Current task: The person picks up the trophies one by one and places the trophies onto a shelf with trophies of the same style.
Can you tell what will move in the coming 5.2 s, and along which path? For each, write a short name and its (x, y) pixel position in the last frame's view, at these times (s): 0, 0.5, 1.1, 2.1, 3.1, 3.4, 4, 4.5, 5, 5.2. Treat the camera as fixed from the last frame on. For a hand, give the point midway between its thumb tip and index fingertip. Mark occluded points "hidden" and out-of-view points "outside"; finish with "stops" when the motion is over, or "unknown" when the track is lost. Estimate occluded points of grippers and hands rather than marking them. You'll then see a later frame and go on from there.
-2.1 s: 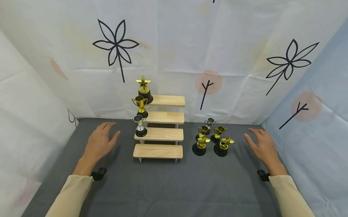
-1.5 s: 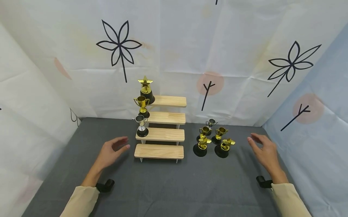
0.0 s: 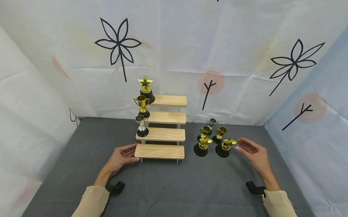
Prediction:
gold star trophy with black base: (225, 148) (225, 148) (224, 148) (226, 146) (227, 133) (222, 130) (212, 122) (204, 119) (198, 116) (197, 115)
right hand: (238, 143) (232, 143) (228, 142) (231, 140) (233, 126) (229, 121) (219, 113) (209, 110) (201, 107) (199, 106)

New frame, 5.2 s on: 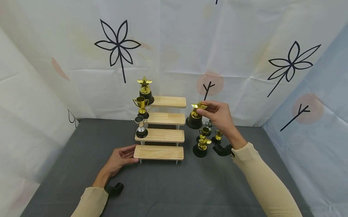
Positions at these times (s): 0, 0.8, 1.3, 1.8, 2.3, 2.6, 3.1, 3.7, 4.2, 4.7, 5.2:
gold star trophy with black base: (196, 116) (187, 108) (183, 104) (180, 100) (174, 98) (173, 98) (172, 96) (170, 95) (168, 94) (167, 94) (165, 93)
right hand: (198, 107) (190, 98) (186, 94) (181, 90) (176, 88) (174, 87) (173, 86) (169, 84) (167, 84) (165, 83) (163, 83)

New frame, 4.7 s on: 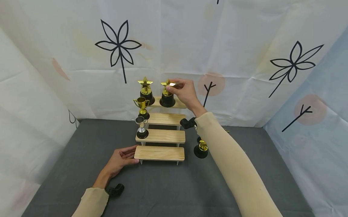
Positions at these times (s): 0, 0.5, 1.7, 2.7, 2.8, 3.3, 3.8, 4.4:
right hand: (166, 84) (164, 83) (161, 83) (161, 84) (161, 83) (168, 82) (176, 82) (182, 88)

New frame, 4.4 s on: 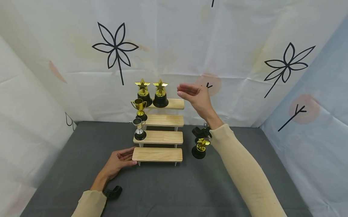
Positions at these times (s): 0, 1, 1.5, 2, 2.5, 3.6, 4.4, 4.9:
right hand: (179, 89) (188, 103) (192, 109) (196, 119) (200, 125) (204, 138) stops

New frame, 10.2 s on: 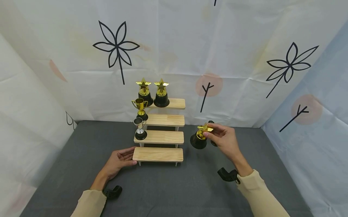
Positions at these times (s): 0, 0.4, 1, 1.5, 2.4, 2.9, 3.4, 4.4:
gold star trophy with black base: (200, 136) (200, 133) (199, 128) (197, 121) (191, 113) (188, 108) (184, 105) (179, 103)
right hand: (205, 130) (205, 127) (203, 119) (201, 113) (194, 103) (190, 98) (186, 95) (180, 94)

